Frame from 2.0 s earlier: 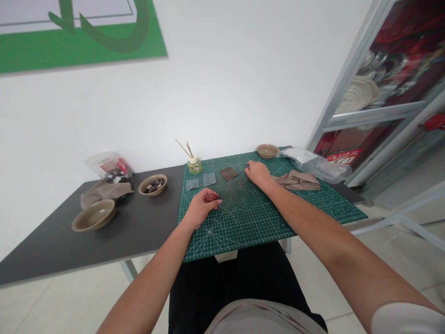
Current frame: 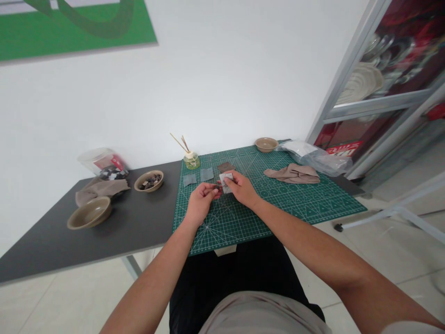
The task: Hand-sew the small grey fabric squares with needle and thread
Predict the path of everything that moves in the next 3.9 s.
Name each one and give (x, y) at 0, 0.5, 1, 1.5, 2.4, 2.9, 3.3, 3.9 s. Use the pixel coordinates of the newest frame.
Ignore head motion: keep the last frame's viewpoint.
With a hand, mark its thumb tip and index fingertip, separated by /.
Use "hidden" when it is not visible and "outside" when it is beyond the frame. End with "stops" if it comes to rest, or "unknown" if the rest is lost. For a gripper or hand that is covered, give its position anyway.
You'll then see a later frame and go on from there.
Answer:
small grey square piece: (227, 181) (219, 189) (217, 191) (216, 192) (216, 190) stops
right hand: (225, 179)/(221, 177) (221, 190)/(208, 184) (220, 192)/(207, 186) (219, 194)/(207, 187) (221, 190)/(209, 182) stops

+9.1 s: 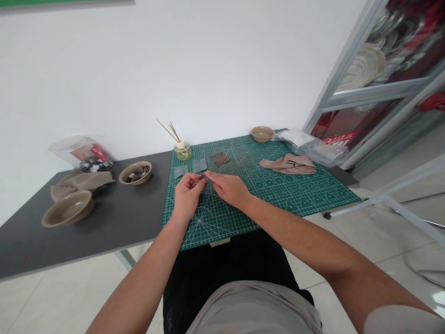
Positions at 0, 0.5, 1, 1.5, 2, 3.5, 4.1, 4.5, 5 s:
small grey square piece: (208, 177) (216, 175) (214, 176) stops
right hand: (215, 183)/(202, 175) (217, 177)/(210, 175) (217, 179)/(209, 177) (212, 181)/(210, 179) (211, 180)/(210, 180) stops

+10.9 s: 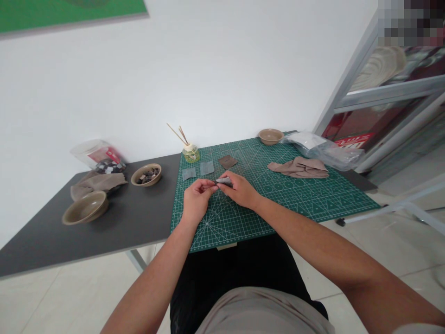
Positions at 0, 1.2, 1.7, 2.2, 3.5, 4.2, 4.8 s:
small grey square piece: (225, 181) hidden (227, 189) (222, 191) (218, 191) stops
left hand: (217, 187)/(214, 185) (219, 189)/(216, 184) (226, 198)/(226, 192) (218, 194)/(220, 189) (219, 196)/(220, 184) stops
right hand: (218, 185)/(220, 184) (215, 190)/(216, 185) (225, 176)/(226, 172) (223, 184)/(219, 180) (221, 192)/(222, 191) (219, 193)/(221, 194) (220, 194)/(221, 195)

